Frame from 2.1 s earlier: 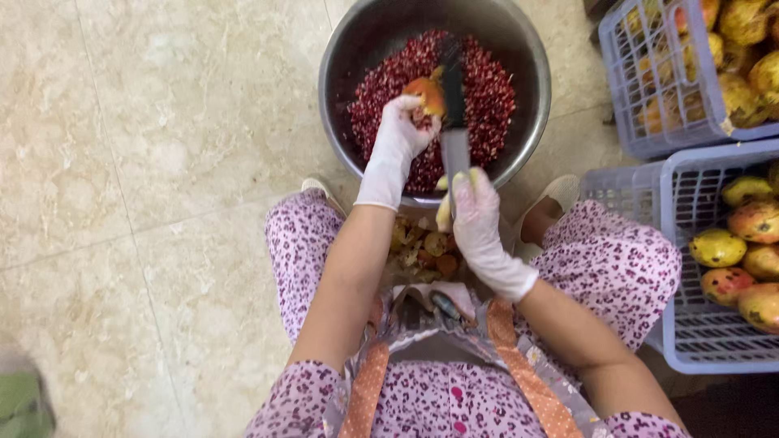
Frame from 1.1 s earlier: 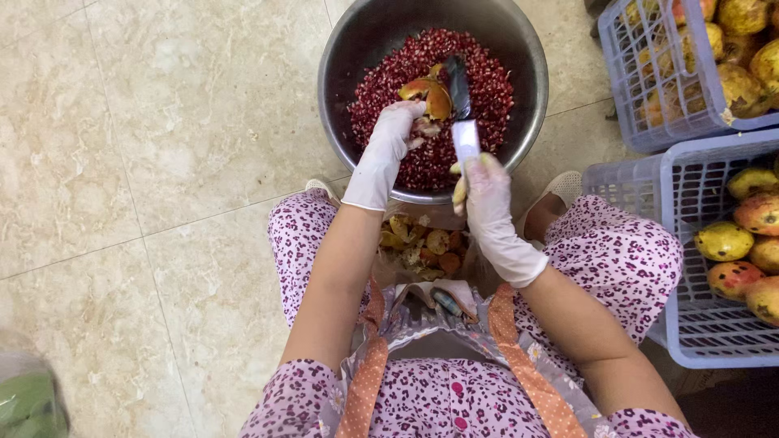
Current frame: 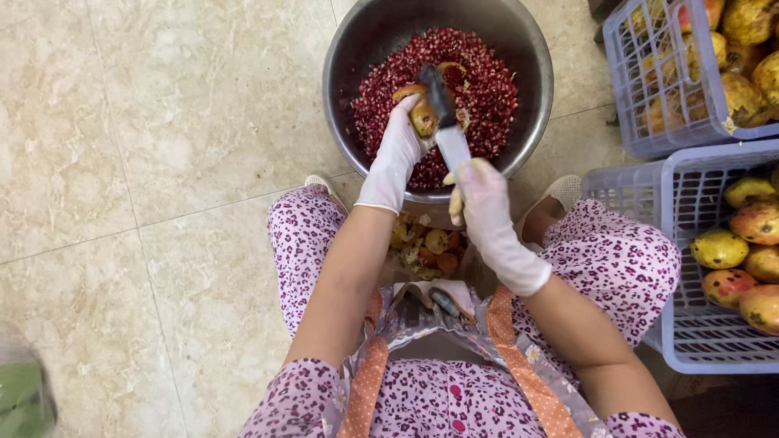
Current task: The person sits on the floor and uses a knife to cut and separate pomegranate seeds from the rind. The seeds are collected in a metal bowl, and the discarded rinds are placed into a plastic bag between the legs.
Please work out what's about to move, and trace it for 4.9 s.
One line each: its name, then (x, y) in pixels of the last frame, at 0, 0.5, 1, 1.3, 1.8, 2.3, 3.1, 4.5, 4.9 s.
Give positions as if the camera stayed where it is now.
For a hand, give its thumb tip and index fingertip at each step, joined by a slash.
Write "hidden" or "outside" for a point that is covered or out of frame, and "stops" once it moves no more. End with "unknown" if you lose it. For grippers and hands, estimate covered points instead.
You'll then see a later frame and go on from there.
black-handled knife: (447, 128) (440, 143) (439, 146) (442, 146) (446, 144) (445, 142) (451, 129) (477, 119) (432, 146)
large pomegranate section: (419, 111) (425, 113) (431, 110) (432, 107) (432, 108) (437, 103) (424, 100) (425, 111) (427, 108)
right hand: (466, 166)/(453, 183) (450, 181)/(438, 197) (447, 190)/(433, 201) (450, 182)/(437, 194) (455, 181)/(438, 191) (451, 183)/(437, 191) (464, 168)/(450, 183) (466, 170)/(450, 180) (445, 184)/(434, 201)

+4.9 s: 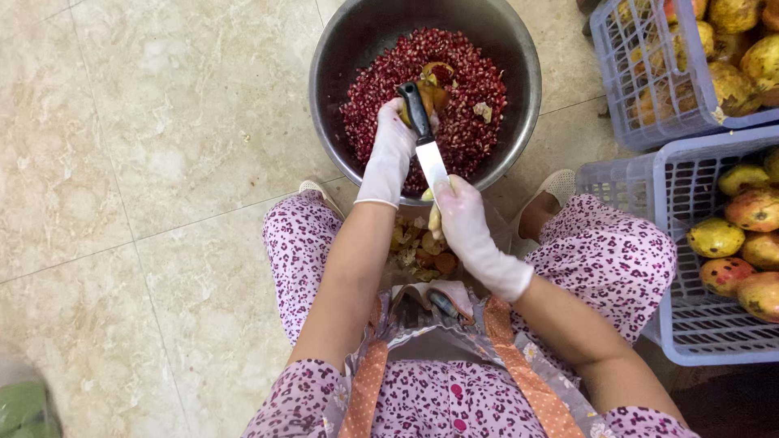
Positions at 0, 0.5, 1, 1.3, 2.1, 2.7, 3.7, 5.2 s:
black-handled knife: (426, 144) (436, 138) (435, 137) (452, 126) (438, 136) (441, 129) (587, 147) (649, 134)
large pomegranate section: (421, 105) (423, 106) (429, 98) (422, 98) (407, 114) (412, 96) (438, 141) hidden
left hand: (404, 94)/(419, 90) (409, 95)/(422, 86) (410, 99)/(416, 93) (404, 86)/(414, 88) (396, 102)/(401, 110) (403, 108)/(400, 61) (419, 155)/(445, 143) (427, 147)/(435, 127)
right hand: (440, 181)/(429, 199) (447, 181)/(436, 193) (449, 181)/(434, 192) (462, 168)/(445, 179) (455, 171)/(440, 181) (451, 164)/(438, 180) (493, 143)/(496, 134) (553, 124)/(561, 114)

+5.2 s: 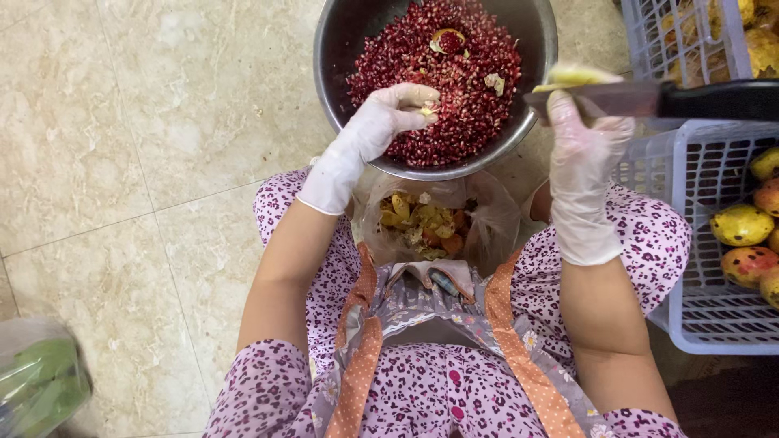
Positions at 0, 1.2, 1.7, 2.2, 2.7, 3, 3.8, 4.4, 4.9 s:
black-handled knife: (663, 100) (481, 84) (478, 87) (512, 81) (621, 50) (615, 47) (487, 81) (491, 86) (490, 87)
pale pomegranate membrane scrap: (494, 84) (494, 84) (494, 84) (494, 84) (492, 83) (482, 89) (448, 109) (453, 114) (453, 115)
left hand: (425, 119)/(434, 96) (454, 137)/(450, 125) (451, 137)/(450, 121) (439, 172)/(445, 168) (472, 111)/(488, 87) (480, 76)/(484, 74) (443, 119)/(453, 106) (453, 125)/(460, 110) (456, 130)/(460, 107)
right hand: (557, 90)/(566, 79) (456, 114)/(457, 121) (461, 111)/(464, 129) (483, 112)/(491, 96) (584, 71)/(581, 74) (576, 69)/(568, 71) (445, 126)/(455, 113) (460, 116)/(463, 118) (460, 113)/(464, 116)

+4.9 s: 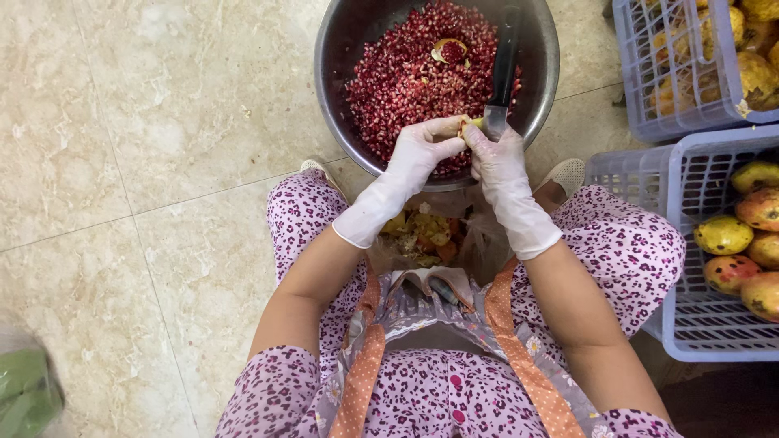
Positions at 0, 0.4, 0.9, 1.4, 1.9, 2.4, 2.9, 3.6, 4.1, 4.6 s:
black-handled knife: (498, 100) (493, 99) (503, 93) (501, 96) (504, 95) (502, 93) (489, 98) (456, 107) (483, 104) (548, 86)
pale pomegranate membrane scrap: (464, 127) (467, 125) (467, 126) (459, 127) (458, 128) (464, 129) (463, 129) (459, 139) (441, 136) hidden
left hand: (462, 140)/(466, 118) (462, 141)/(465, 121) (454, 133)/(459, 123) (445, 127)/(447, 120) (447, 129)/(453, 120) (457, 134)/(461, 122) (457, 133)/(458, 128) (457, 143)/(457, 139) (441, 126)/(442, 134) (446, 132)/(441, 112)
right hand: (468, 124)/(471, 127) (464, 125)/(469, 128) (467, 130)/(472, 122) (465, 128)/(467, 119) (478, 123)/(479, 114) (463, 129)/(469, 128) (461, 129)/(464, 130) (451, 145)/(459, 124) (469, 145)/(471, 118) (535, 105)/(528, 103)

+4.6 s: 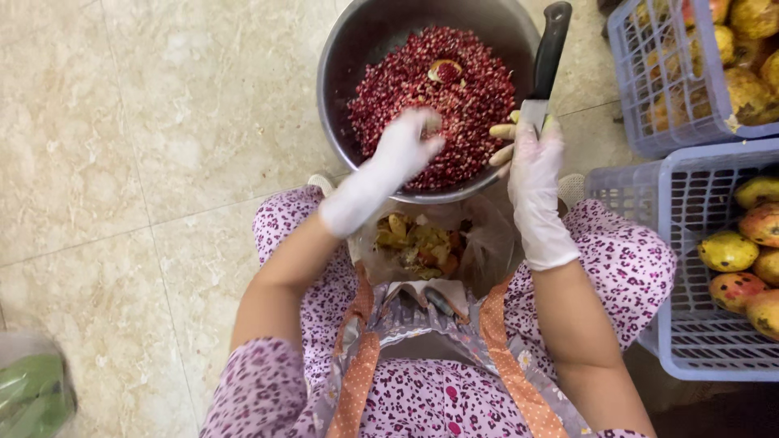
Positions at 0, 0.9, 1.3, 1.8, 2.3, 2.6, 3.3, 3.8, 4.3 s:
black-handled knife: (539, 95) (445, 141) (431, 157) (423, 151) (423, 150) (421, 153) (424, 145) (422, 145) (440, 138)
small pomegranate chunk: (446, 72) (418, 106) (415, 125) (405, 115) (409, 108) (415, 106) (409, 95) (404, 92) (411, 87)
left hand: (442, 140)/(438, 121) (412, 81)/(426, 94) (412, 93)/(428, 100) (403, 95)/(417, 94) (407, 99)/(421, 92) (404, 100)/(425, 92) (408, 90)/(417, 85) (403, 95)/(411, 78) (420, 91)/(423, 68)
right hand: (527, 114)/(521, 111) (451, 156)/(441, 167) (433, 176)/(429, 180) (424, 180)/(422, 190) (425, 178)/(424, 188) (425, 177)/(426, 187) (427, 177)/(421, 186) (424, 178)/(418, 186) (444, 162)/(436, 172)

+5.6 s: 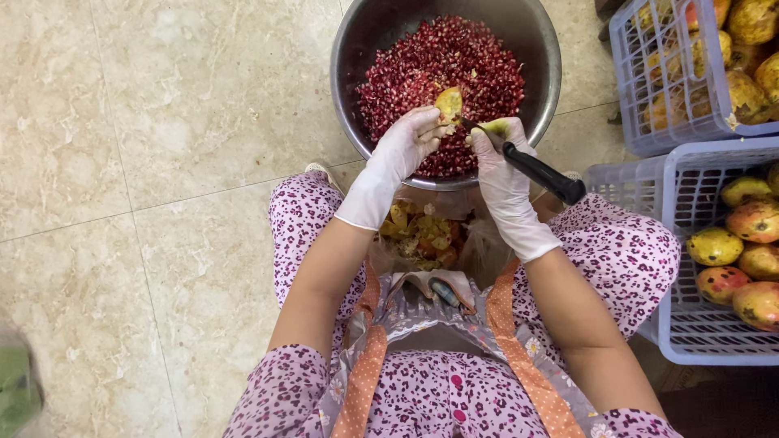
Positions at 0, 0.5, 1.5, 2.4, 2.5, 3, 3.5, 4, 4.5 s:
black-handled knife: (514, 156) (513, 158) (505, 178) (581, 150) (565, 144) (522, 151) (502, 152) (491, 148) (491, 151)
small pith bit with seeds: hidden hidden hidden (427, 114) (427, 114) (423, 103) (442, 108) (462, 120) (459, 128)
left hand: (436, 108)/(438, 106) (438, 127)/(442, 105) (442, 111)/(441, 114) (430, 215)/(434, 198) (428, 170)/(434, 157) (417, 103)/(418, 101) (435, 116)/(435, 109) (451, 124)/(454, 120) (452, 123)/(456, 128)
right hand: (475, 130)/(486, 130) (469, 134)/(475, 123) (464, 144)/(467, 132) (532, 114)/(527, 93) (524, 114)/(521, 85) (511, 99)/(489, 93) (485, 142)/(517, 69) (464, 128)/(465, 120) (460, 133)/(462, 126)

